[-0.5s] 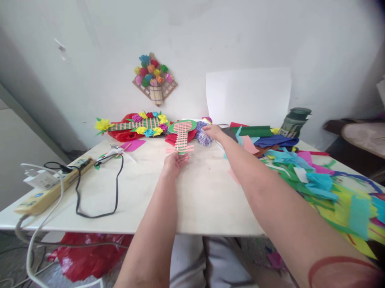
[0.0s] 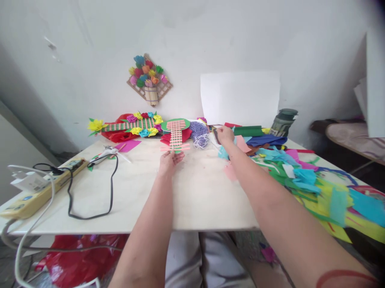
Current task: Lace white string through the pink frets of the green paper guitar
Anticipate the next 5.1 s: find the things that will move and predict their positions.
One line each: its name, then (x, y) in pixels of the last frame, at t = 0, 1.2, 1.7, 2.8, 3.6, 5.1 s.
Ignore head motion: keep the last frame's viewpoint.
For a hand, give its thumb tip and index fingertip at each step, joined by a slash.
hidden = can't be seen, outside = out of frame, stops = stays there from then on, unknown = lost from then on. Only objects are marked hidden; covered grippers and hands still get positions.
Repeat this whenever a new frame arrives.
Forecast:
green paper guitar with pink frets: (176, 133) (180, 128) (179, 131) (180, 120) (177, 125) (159, 127)
white string: (214, 140) (211, 139) (213, 142) (209, 138) (203, 143) (194, 157)
left hand: (175, 151)/(177, 151) (179, 148)/(181, 150) (179, 148)/(181, 150) (182, 146)/(183, 147) (179, 150)/(181, 150) (169, 150)/(169, 153)
right hand: (218, 129)/(217, 131) (215, 143)/(215, 141) (218, 140)/(217, 139) (215, 138)/(213, 138) (204, 143)/(204, 141) (193, 152)/(196, 156)

